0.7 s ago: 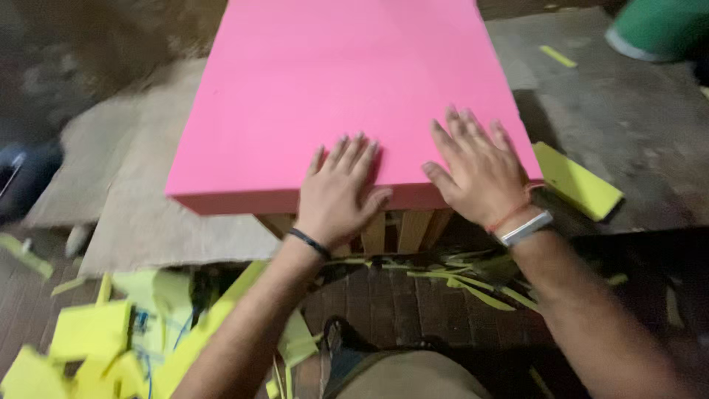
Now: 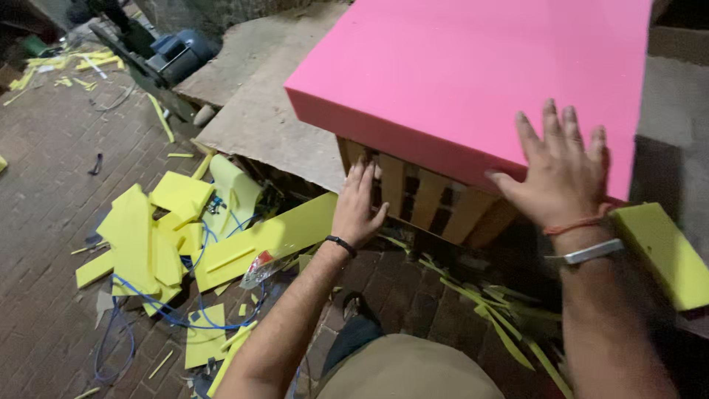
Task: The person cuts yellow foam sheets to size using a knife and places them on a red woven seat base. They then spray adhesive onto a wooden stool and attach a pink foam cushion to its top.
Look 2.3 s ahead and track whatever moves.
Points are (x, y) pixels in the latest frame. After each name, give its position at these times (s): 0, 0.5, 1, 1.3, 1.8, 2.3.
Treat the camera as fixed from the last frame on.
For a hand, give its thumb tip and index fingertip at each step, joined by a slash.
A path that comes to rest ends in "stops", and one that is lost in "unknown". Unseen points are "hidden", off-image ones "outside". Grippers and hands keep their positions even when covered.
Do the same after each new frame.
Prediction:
pink foam cushion: (487, 72) (487, 72) (487, 72) (487, 72) (482, 57) outside
slatted wooden stool: (427, 199) (427, 199) (427, 199) (427, 199) (426, 206) (397, 88)
left hand: (388, 203)/(372, 157) (423, 175)/(430, 125) (432, 206)/(434, 155) (426, 185)/(434, 144) (396, 161)/(393, 123) (252, 57)/(265, 53)
right hand: (491, 175)/(524, 111) (485, 186)/(525, 127) (454, 190)/(490, 158) (510, 254)/(563, 255) (460, 225)/(492, 225) (359, 127)/(398, 95)

